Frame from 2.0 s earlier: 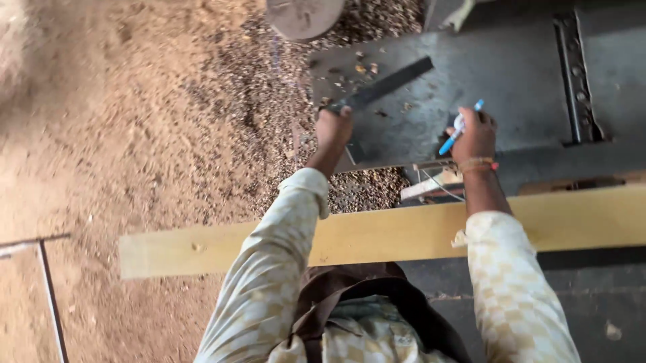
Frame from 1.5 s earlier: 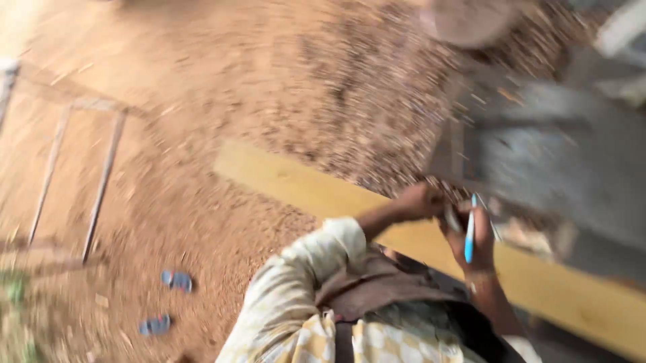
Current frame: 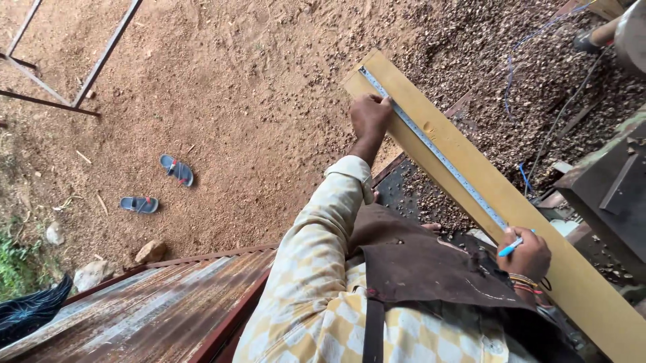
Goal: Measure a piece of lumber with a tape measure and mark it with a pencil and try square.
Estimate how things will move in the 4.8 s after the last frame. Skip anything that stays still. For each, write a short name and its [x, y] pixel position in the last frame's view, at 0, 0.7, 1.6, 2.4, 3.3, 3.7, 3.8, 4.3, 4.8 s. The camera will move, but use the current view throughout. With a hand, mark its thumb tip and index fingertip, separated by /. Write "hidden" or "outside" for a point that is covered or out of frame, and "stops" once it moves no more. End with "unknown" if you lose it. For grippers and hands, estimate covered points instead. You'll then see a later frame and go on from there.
white and blue tape measure: [511, 236] [512, 234] [510, 231] [514, 240] [612, 332] [613, 333] [618, 333] [594, 317] outside
blue and white pen: [511, 247] [510, 246] [509, 242] [513, 249] [595, 331] [596, 322] [599, 320] [596, 313] outside
left hand: [389, 99]/[383, 103] [388, 98]/[383, 102] [387, 97]/[382, 103] [380, 99]/[367, 99] [374, 89]/[369, 95] [461, 162]/[464, 158] [517, 246]/[531, 241] [551, 293]/[569, 286] [567, 303]/[581, 297]
right hand: [507, 231]/[512, 234] [508, 230]/[512, 233] [508, 228]/[512, 229] [511, 235]/[519, 239] [583, 318]/[598, 330] [589, 314]/[603, 323] [597, 309]/[607, 317] [622, 323]/[616, 322] outside

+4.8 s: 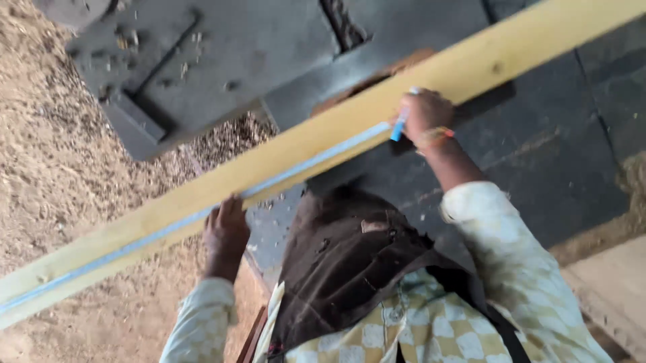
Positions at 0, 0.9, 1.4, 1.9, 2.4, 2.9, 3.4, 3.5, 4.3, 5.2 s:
white and blue tape measure: [404, 121] [541, 63] [547, 65] outside outside outside outside outside outside outside
blue and white pen: [403, 119] [528, 66] [536, 71] outside outside outside outside outside outside outside
left hand: [242, 211]/[240, 197] [273, 195]/[264, 183] [469, 113]/[468, 98] [470, 100]/[466, 100] [464, 117]/[457, 114] [474, 125]/[462, 114] [472, 131]/[457, 122] [474, 131]/[454, 121] outside outside
right hand: [392, 124]/[403, 116] [527, 65]/[541, 55] [541, 70]/[550, 54] [643, 22]/outside outside outside outside outside outside outside

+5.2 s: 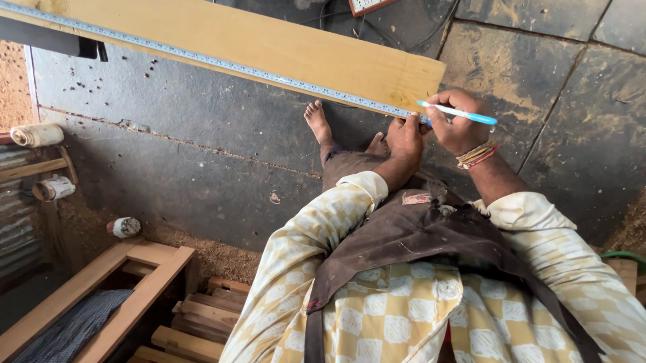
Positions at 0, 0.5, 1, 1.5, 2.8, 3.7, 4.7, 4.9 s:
white and blue tape measure: [425, 121] [421, 119] [420, 120] [419, 120] [413, 141] [272, 134] outside outside
blue and white pen: [458, 113] [451, 110] [451, 109] [450, 108] [430, 143] [385, 115] outside outside
left hand: [414, 113]/[419, 111] [415, 113]/[421, 115] [415, 113]/[421, 112] [414, 113]/[421, 113] [397, 131]/[401, 133] [250, 123]/[262, 119] outside outside
right hand: [432, 104]/[433, 99] [425, 109]/[429, 106] [423, 108]/[427, 105] [423, 108]/[426, 105] [402, 143]/[425, 127] [361, 110]/[368, 104] outside outside

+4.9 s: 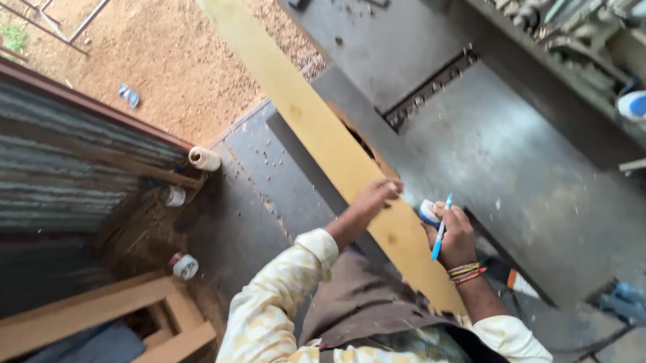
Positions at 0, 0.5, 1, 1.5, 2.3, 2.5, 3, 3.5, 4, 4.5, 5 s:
dark metal try square: hidden outside outside [437, 98] outside outside outside outside outside outside outside
white and blue tape measure: [430, 212] [423, 174] [444, 165] [453, 154] stops
blue and white pen: [442, 228] [427, 188] [448, 179] [496, 295] outside outside outside outside outside outside outside
left hand: [396, 186]/[402, 181] outside [319, 17]/[306, 15] [387, 123]/[375, 120] outside outside outside outside outside outside outside
right hand: [426, 223]/[436, 209] [414, 185]/[426, 175] [433, 175]/[451, 164] [485, 279]/[496, 278] outside outside outside outside outside outside outside

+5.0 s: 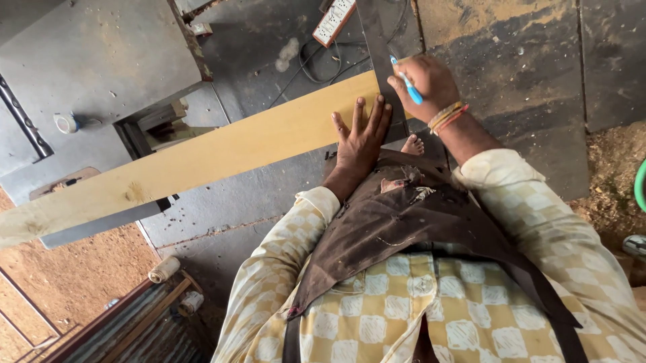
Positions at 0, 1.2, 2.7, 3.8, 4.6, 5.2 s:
dark metal try square: [384, 73] [386, 76] [84, 28] [77, 23] stops
blue and white pen: [407, 81] [430, 143] [306, 148] [435, 82] [444, 111] [448, 123]
long yellow wooden plank: [101, 197] [101, 197] [52, 207] [71, 202] [77, 201] [79, 201]
left hand: [374, 134]/[388, 106] [378, 138]/[388, 107] [85, 55]/[91, 65] [188, 133]/[192, 135] [189, 132]/[197, 133] [187, 133]/[198, 134]
right hand: [395, 75]/[402, 72] [412, 136]/[426, 139] [295, 140]/[304, 137] [409, 71]/[411, 73] [417, 100]/[419, 101] [422, 111]/[424, 111]

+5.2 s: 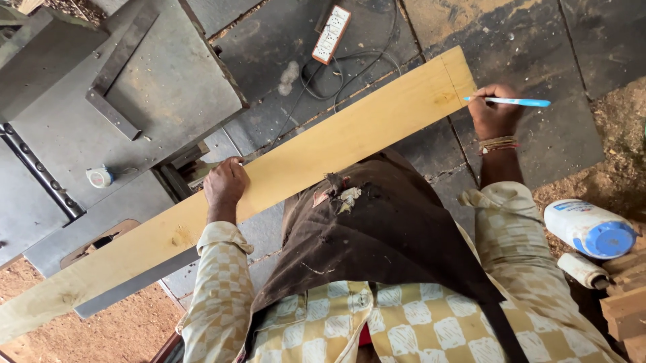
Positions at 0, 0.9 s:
blue and white pen: [508, 101] [483, 111]
long yellow wooden plank: [136, 252] [130, 265]
right hand: [476, 94]/[478, 94] [465, 92]/[464, 89]

